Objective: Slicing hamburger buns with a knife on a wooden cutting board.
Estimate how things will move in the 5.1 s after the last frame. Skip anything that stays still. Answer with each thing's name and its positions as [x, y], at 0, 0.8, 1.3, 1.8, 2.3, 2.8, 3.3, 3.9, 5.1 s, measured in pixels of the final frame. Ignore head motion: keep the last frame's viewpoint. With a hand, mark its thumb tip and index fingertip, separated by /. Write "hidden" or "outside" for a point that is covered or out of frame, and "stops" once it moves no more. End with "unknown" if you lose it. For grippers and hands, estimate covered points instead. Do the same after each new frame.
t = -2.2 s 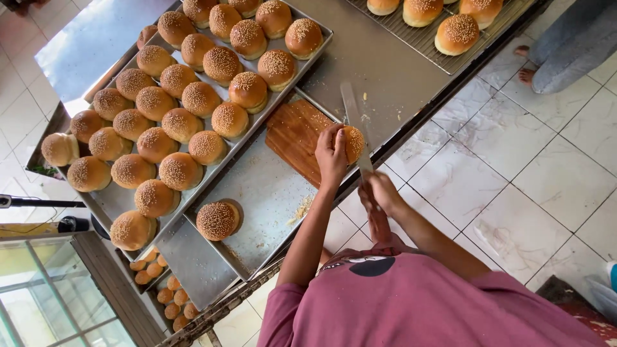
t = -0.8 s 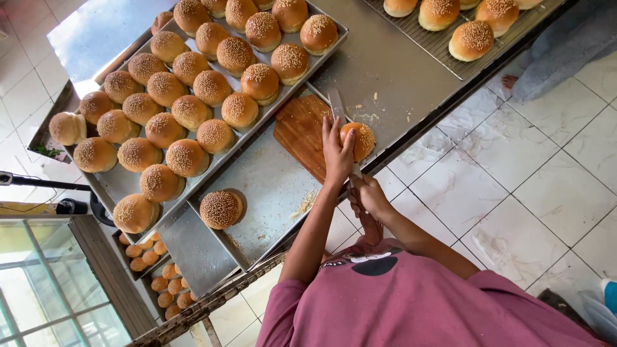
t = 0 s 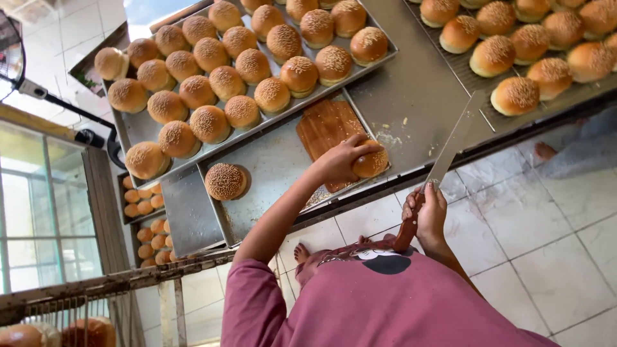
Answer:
long bread knife with wooden handle: [441, 168] [396, 143] [397, 154] [374, 167] [387, 189] [380, 169] [371, 167] [359, 194] [422, 181]
sesame hamburger bun: [369, 160] [144, 116] [140, 122] stops
sesame hamburger bun: [167, 107] [167, 107] [165, 93] [291, 112] [371, 156] [369, 156] [366, 147] [366, 147] [371, 154]
left hand: [358, 178]/[381, 145] [165, 132]/[132, 105] [195, 114]/[163, 80] [302, 133]/[286, 94] [375, 162]/[348, 127] [363, 143]/[357, 134] [365, 137]/[359, 128] [366, 136]/[352, 119] [369, 147]/[347, 113]
right hand: [432, 183]/[420, 190] [389, 154]/[378, 161] [390, 165]/[378, 169] [380, 179]/[371, 188] [391, 201]/[381, 210] [378, 177]/[372, 187] [369, 174]/[362, 185] [359, 199]/[351, 211] [413, 189]/[401, 193]

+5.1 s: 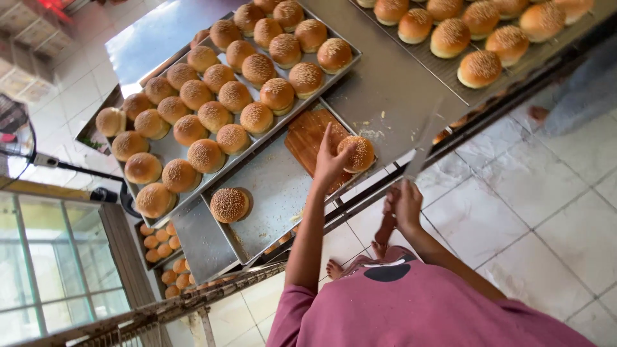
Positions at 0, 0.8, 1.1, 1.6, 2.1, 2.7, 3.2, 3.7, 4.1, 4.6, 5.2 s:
long bread knife with wooden handle: [412, 172] [431, 141] [398, 151] [391, 160] [391, 164] [387, 182] [381, 182] [372, 179] [372, 192] [369, 196] [359, 185]
sesame hamburger bun: [356, 154] [165, 137] [168, 141] stops
sesame hamburger bun: [191, 130] [191, 130] [191, 130] [193, 127] [240, 109] [353, 154] [354, 159] [350, 151] [356, 149] stops
left hand: [354, 148]/[329, 121] [194, 144]/[151, 132] [185, 149]/[150, 137] [212, 139]/[180, 107] [252, 125]/[224, 98] [362, 161]/[329, 140] [353, 151]/[345, 134] [351, 143]/[344, 132] [356, 141]/[351, 130] [355, 141]/[349, 125] [356, 138]/[341, 119]
right hand: [405, 181]/[395, 187] [422, 154]/[412, 159] [395, 159]/[385, 164] [392, 164]/[381, 169] [389, 175]/[382, 181] [389, 191]/[386, 201] [383, 189]/[380, 199] [371, 182]/[369, 194] [371, 197]/[368, 209] [367, 198]/[366, 211] [356, 188]/[354, 202]

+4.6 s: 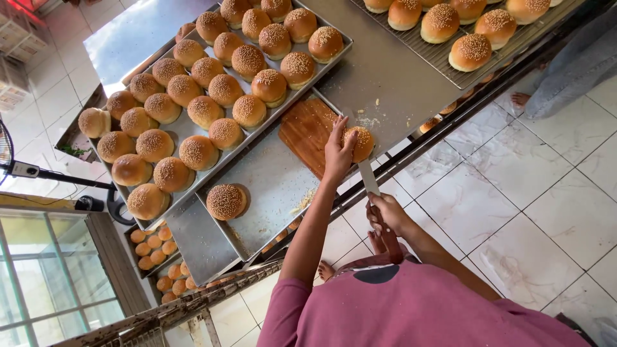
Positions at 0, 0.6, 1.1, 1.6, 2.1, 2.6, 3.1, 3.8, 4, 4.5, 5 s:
long bread knife with wooden handle: [371, 188] [360, 178] [362, 178] [367, 182] [441, 136] [429, 122] [423, 130] [424, 133] [421, 135] [407, 150] [373, 164]
sesame hamburger bun: [358, 144] [358, 141] [359, 143] [361, 145] [366, 150] [289, 149] [176, 114] [181, 125] stops
sesame hamburger bun: [205, 111] [205, 111] [205, 111] [205, 111] [205, 111] [205, 111] [205, 111] [213, 106] [214, 106] [235, 97] [336, 143]
left hand: [355, 133]/[347, 117] [356, 130]/[338, 111] [355, 132]/[334, 113] [374, 150]/[365, 131] [359, 174]/[350, 127] [297, 172]/[272, 137] [202, 131]/[166, 110] [234, 113]/[198, 89] [233, 115]/[201, 91] [254, 110]/[221, 89] [350, 143]/[321, 127]
right hand: [370, 191]/[369, 204] [358, 182]/[356, 195] [359, 184]/[360, 198] [362, 176]/[363, 188] [431, 151]/[421, 161] [421, 134]/[412, 146] [414, 141]/[404, 150] [417, 141]/[407, 151] [415, 142]/[405, 153] [405, 154]/[397, 165] [375, 170]/[374, 183]

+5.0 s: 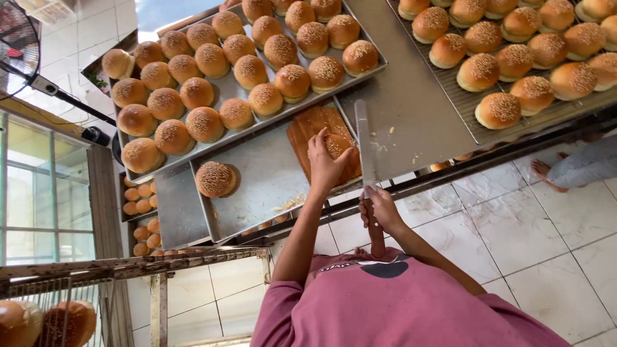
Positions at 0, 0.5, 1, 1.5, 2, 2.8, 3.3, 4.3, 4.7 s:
long bread knife with wooden handle: [369, 180] [364, 189] [361, 181] [344, 173] [338, 174] [406, 177] [429, 156] [420, 163] [407, 163]
sesame hamburger bun: [336, 149] [346, 162] [352, 156] [348, 152] [347, 155] [348, 161] [318, 135] [232, 83] [229, 85]
sesame hamburger bun: [250, 71] [250, 71] [250, 71] [250, 71] [250, 71] [250, 71] [250, 71] [250, 71] [254, 51]
left hand: [352, 153]/[329, 129] [348, 147]/[345, 137] [355, 144]/[355, 138] [353, 141]/[351, 133] [352, 142]/[351, 133] [344, 167]/[338, 129] [320, 158]/[322, 117] [252, 90]/[224, 62] [269, 70]/[247, 39]
right hand: [369, 187]/[364, 198] [362, 191]/[356, 201] [360, 184]/[352, 196] [340, 179]/[332, 190] [335, 180]/[329, 192] [401, 181]/[388, 187] [415, 169]/[401, 174] [411, 170]/[396, 173] [401, 172]/[385, 176]

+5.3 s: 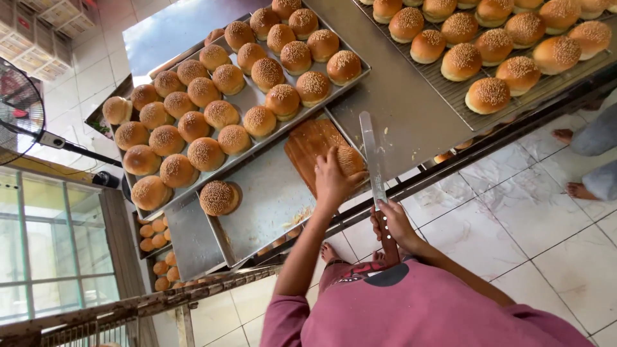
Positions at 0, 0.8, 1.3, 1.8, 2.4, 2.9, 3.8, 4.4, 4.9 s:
long bread knife with wooden handle: [378, 188] [366, 208] [348, 187] [347, 196] [442, 154] [437, 149] [433, 149] [373, 177] [378, 189]
sesame hamburger bun: [348, 162] [355, 172] [355, 168] [356, 172] [363, 169] [240, 86] [242, 91] stops
darker sesame hamburger bun: [267, 74] [267, 74] [267, 74] [267, 74] [267, 74] [267, 74] [269, 60] [337, 165] [350, 169]
left hand: [365, 176]/[334, 146] [356, 160]/[350, 151] [354, 159]/[347, 148] [355, 162]/[347, 151] [359, 189]/[369, 144] [261, 104]/[232, 79] [282, 78]/[258, 50] [351, 175]/[328, 147] [347, 156]/[346, 147]
right hand: [380, 200]/[374, 211] [364, 212]/[359, 226] [347, 195]/[344, 209] [350, 199]/[346, 209] [428, 166]/[419, 172] [425, 160]/[415, 166] [422, 161]/[410, 168] [379, 189]/[376, 201] [380, 198]/[378, 211]

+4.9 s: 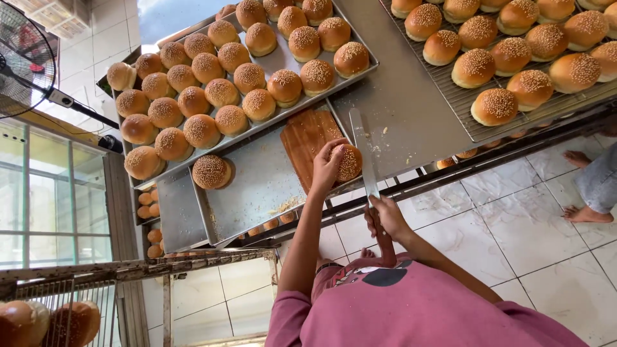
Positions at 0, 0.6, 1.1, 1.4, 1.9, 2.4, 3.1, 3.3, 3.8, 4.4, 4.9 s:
long bread knife with wooden handle: [371, 186] [361, 182] [351, 170] [343, 191] [342, 187] [342, 181] [414, 162] [433, 136] [443, 110] [442, 89] [396, 118]
darker sesame hamburger bun: [345, 162] [347, 157] [351, 147] [352, 149] [352, 148] [354, 149] [346, 164] [325, 148] [261, 41] [272, 59] [272, 59]
sesame hamburger bun: [304, 43] [304, 43] [304, 43] [304, 43] [304, 43] [304, 43] [304, 43] [304, 43] [304, 43] [309, 32] [314, 118]
left hand: [343, 149]/[344, 140] [343, 142]/[346, 138] [345, 134]/[348, 128] [346, 133]/[349, 128] [347, 133]/[349, 127] [347, 133]/[351, 129] [330, 180]/[352, 137] [322, 162]/[335, 124] [275, 59]/[256, 29] [319, 49]/[299, 23] [323, 140]/[309, 108]
right hand: [372, 195]/[368, 208] [359, 188]/[355, 201] [347, 177]/[342, 189] [340, 195]/[333, 209] [339, 192]/[334, 204] [338, 186]/[332, 197] [396, 176]/[385, 182] [411, 154]/[396, 160] [428, 128]/[416, 134] [423, 111]/[413, 117] [390, 137]/[385, 143]

